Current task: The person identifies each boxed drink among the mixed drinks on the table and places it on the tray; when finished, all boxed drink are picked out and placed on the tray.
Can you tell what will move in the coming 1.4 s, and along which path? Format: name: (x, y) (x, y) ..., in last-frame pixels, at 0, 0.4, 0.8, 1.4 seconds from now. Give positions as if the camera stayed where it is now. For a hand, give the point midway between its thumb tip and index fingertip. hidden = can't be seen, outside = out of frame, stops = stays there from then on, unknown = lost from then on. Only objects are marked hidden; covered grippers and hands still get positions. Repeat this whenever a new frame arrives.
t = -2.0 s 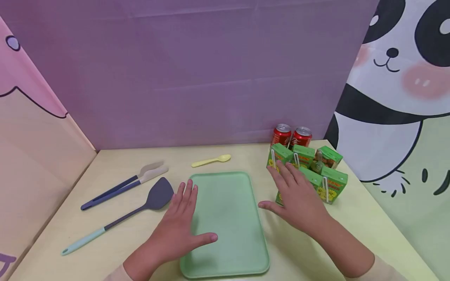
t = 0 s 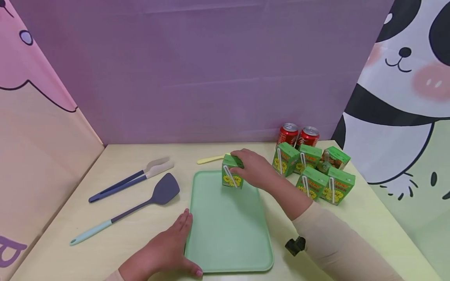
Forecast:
green drink carton: (233, 172) (213, 175) (209, 173) (209, 174)
right hand: (239, 162) (219, 164) (215, 164) (250, 142)

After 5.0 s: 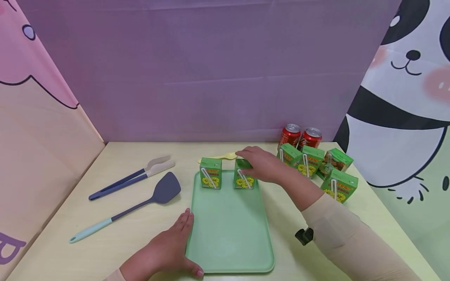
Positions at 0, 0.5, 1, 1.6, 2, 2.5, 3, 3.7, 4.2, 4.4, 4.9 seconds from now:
green drink carton: (340, 187) (340, 187) (340, 187) (339, 190) (324, 186) (295, 186) (261, 191) (219, 198) (211, 198) stops
right hand: (248, 163) (286, 153) (339, 165) (347, 184) (330, 179) (303, 177) (272, 183) (232, 189) (224, 189) (224, 189) (225, 184)

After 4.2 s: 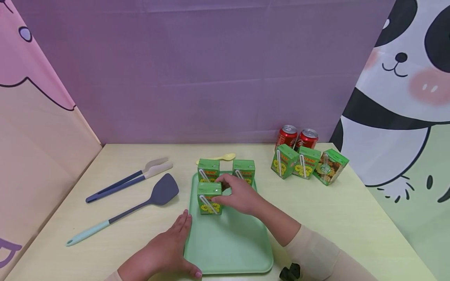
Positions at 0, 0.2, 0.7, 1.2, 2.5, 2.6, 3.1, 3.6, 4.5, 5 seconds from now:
green drink carton: (284, 161) (284, 161) (284, 161) (284, 161) (283, 161) (284, 162) (283, 164) (283, 168) (266, 186) (244, 199)
right hand: (222, 189) (222, 190) (223, 185) (261, 150) (293, 152) (293, 153) (292, 155) (293, 159) (276, 176) (257, 188)

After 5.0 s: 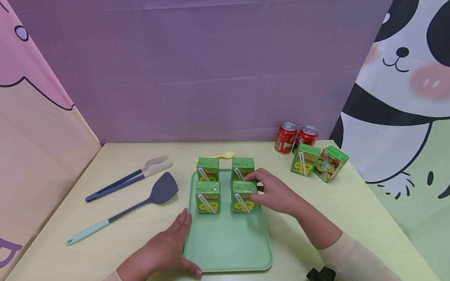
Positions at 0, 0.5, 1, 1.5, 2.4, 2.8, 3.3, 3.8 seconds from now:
green drink carton: (305, 160) (305, 160) (305, 160) (305, 160) (303, 162) (303, 163) (300, 172) (295, 184)
right hand: (256, 186) (255, 186) (282, 159) (310, 146) (313, 151) (311, 154) (308, 163) (303, 175)

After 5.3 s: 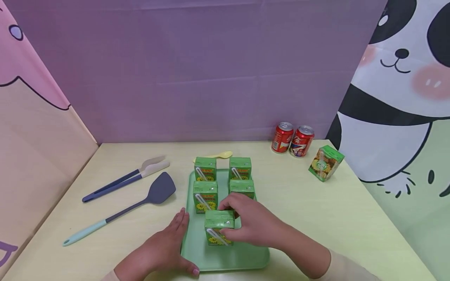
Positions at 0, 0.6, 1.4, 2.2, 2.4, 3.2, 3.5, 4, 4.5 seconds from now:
green drink carton: (219, 228) (206, 229) stops
green drink carton: (326, 163) (326, 163) (326, 163) (323, 162) (324, 163) (308, 167) (297, 169) (282, 184) (266, 205)
right hand: (230, 219) (216, 218) (305, 139) (334, 152) (336, 156) (317, 160) (306, 162) (291, 177) (274, 199)

